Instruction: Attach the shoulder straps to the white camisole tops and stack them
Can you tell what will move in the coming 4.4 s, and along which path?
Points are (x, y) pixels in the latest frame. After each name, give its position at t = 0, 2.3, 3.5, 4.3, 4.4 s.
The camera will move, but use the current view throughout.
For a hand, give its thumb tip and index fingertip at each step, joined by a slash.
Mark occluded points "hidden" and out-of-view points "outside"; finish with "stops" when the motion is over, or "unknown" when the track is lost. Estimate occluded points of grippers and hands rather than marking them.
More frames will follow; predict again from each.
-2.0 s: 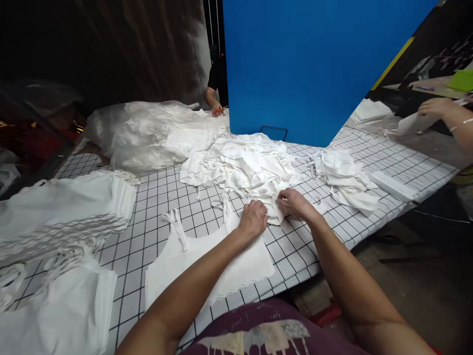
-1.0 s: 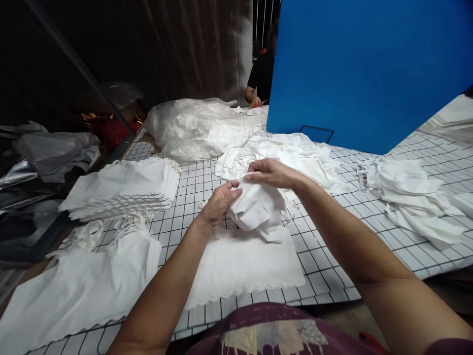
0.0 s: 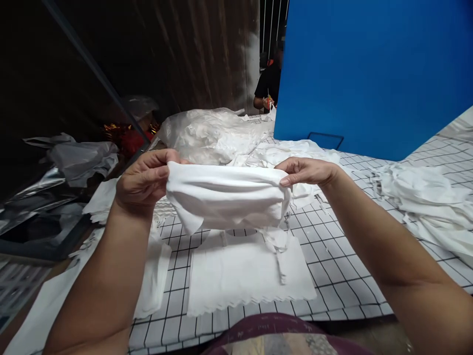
white camisole top: (228, 195) (215, 148) (245, 265) stops
left hand: (170, 168)/(169, 177) (146, 157)/(147, 151) (188, 307)/(195, 307) (196, 259)/(194, 266) (196, 259)/(194, 267)
right hand: (281, 186)/(275, 189) (272, 137)/(275, 126) (323, 301)/(311, 293) (295, 285)/(293, 253) (293, 285)/(291, 254)

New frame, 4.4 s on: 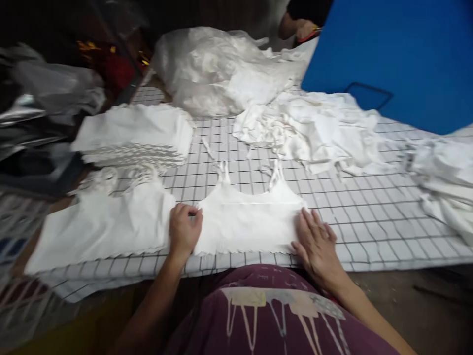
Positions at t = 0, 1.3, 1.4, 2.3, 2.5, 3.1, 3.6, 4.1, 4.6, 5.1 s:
white camisole top: (250, 222) (253, 221) (254, 224) (258, 221) (255, 220) (256, 214) (257, 217) stops
left hand: (201, 209)/(199, 216) (201, 208)/(198, 212) (203, 208)/(199, 212) (280, 199)/(285, 197) (293, 207)/(296, 193) (295, 212)/(298, 195) (293, 185)/(294, 178) (298, 181)/(292, 181) (291, 178)/(293, 174) (291, 183)/(286, 180)
right hand: (296, 241)/(301, 215) (299, 232)/(307, 208) (303, 231)/(313, 208) (301, 175)/(292, 171) (285, 156)/(282, 154) (286, 114)/(286, 122) (302, 161)/(291, 156) (301, 170)/(297, 158) (291, 173)/(293, 185) (291, 172)/(295, 181)

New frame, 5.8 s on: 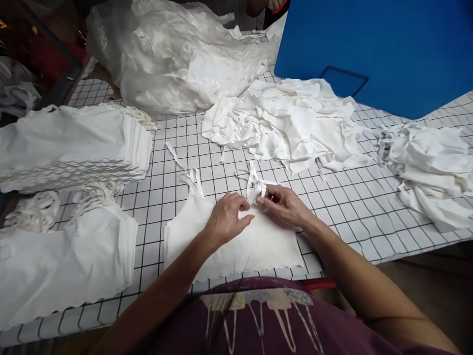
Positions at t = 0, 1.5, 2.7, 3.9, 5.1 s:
left hand: (253, 215)/(249, 213) (251, 218)/(246, 221) (254, 219)/(249, 222) (254, 218)/(249, 202) (218, 220)/(216, 200)
right hand: (258, 200)/(267, 206) (250, 215)/(261, 220) (259, 213)/(268, 218) (245, 153)/(255, 165) (179, 167)/(189, 169)

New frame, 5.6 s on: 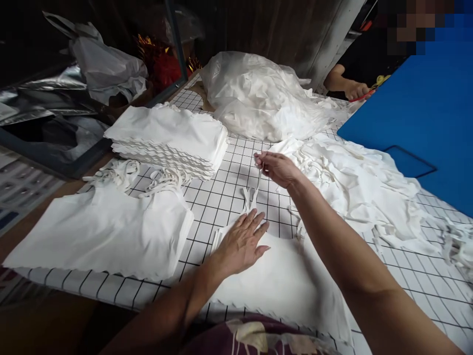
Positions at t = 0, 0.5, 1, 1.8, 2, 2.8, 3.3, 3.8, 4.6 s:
white camisole top: (275, 276) (274, 277) (274, 278) (283, 282) (283, 279) (270, 270) stops
left hand: (269, 247)/(270, 224) (269, 246)/(270, 225) (269, 246)/(269, 229) (269, 245)/(271, 220) (263, 231)/(262, 206) (257, 219)/(256, 224) (253, 216)/(253, 221) (251, 217)/(254, 221) (254, 235)/(254, 235)
right hand: (256, 155)/(256, 160) (271, 208)/(269, 212) (256, 218)/(264, 222) (324, 238)/(307, 242) (288, 204)/(282, 211) (264, 199)/(259, 205) (265, 197)/(264, 203) (253, 218)/(259, 225) (259, 230)/(264, 234)

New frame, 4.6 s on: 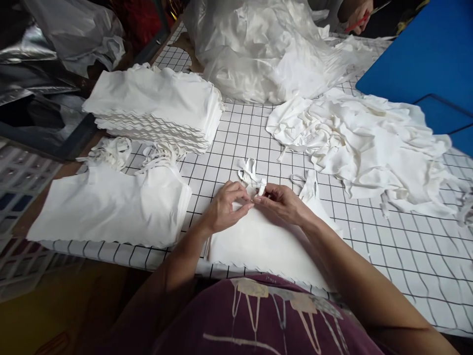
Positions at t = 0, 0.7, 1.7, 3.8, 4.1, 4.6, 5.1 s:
white camisole top: (268, 240) (269, 244) (270, 242) (103, 151) (123, 188) (129, 201) (129, 204)
small stack of white camisoles: hidden hidden hidden (93, 171) (113, 207) (119, 222) (119, 221)
left hand: (251, 205)/(251, 205) (251, 216)/(247, 216) (252, 217)/(245, 215) outside (45, 198)/(38, 199) (55, 217)/(39, 216) (50, 216)/(37, 211)
right hand: (255, 200)/(261, 204) (256, 213)/(259, 216) (253, 201)/(258, 206) (137, 165)/(139, 162) (151, 186)/(153, 182) (155, 218)/(163, 219) (163, 225)/(178, 229)

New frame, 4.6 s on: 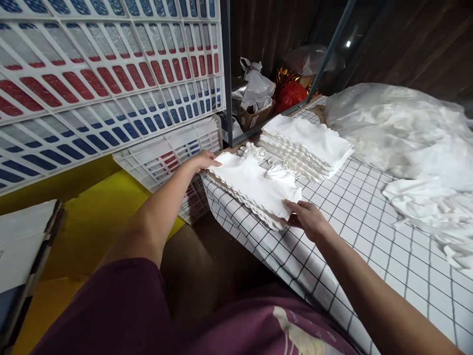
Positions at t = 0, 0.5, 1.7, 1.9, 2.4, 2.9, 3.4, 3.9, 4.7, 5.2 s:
white camisole top: (255, 183) (252, 185) (243, 179) stops
white camisole top: hidden hidden hidden hidden outside (396, 293) (415, 289) (424, 297) (459, 296) outside
left hand: (223, 170)/(217, 165) (220, 168)/(218, 162) (280, 209)/(289, 200) (277, 207)/(293, 198) (361, 230)/(364, 223) (407, 254)/(395, 256) (415, 312)/(406, 309) (410, 310)/(402, 307) outside/(440, 265) (412, 299)/(393, 291)
right hand: (282, 202)/(283, 207) (279, 210)/(287, 220) (276, 177)/(274, 170) (319, 191)/(323, 180) (405, 291)/(396, 288) (462, 320)/(451, 319) outside outside (436, 286)/(431, 263) outside

